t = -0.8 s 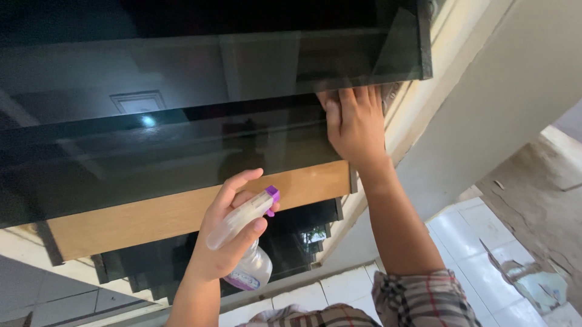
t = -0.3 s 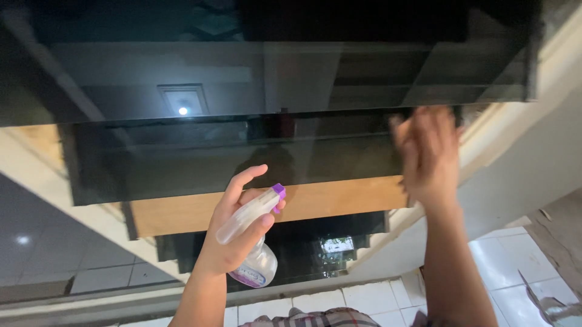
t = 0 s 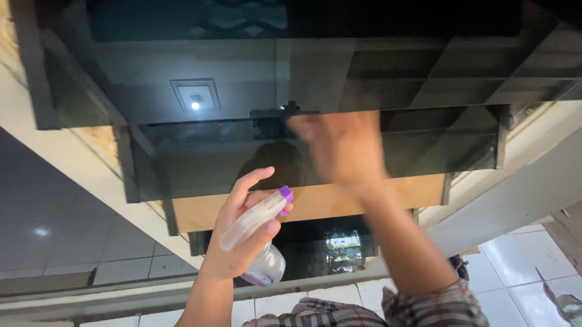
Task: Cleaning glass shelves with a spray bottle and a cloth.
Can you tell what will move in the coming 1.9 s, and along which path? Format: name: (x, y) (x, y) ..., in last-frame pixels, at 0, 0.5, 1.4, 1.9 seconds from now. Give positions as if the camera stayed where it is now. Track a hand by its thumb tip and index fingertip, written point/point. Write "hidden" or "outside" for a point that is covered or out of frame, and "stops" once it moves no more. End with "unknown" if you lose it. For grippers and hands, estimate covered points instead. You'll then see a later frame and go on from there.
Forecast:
clear spray bottle with purple nozzle: (257, 240) (236, 240) (217, 244) (247, 236)
brown cleaning cloth: (323, 132) (333, 127) (205, 144) (464, 139)
left hand: (277, 224)/(270, 172) (253, 219)/(243, 172) (214, 224)/(223, 181) (255, 214)/(254, 172)
right hand: (317, 132)/(310, 115) (314, 120)/(311, 116) (217, 194)/(201, 150) (451, 145)/(474, 112)

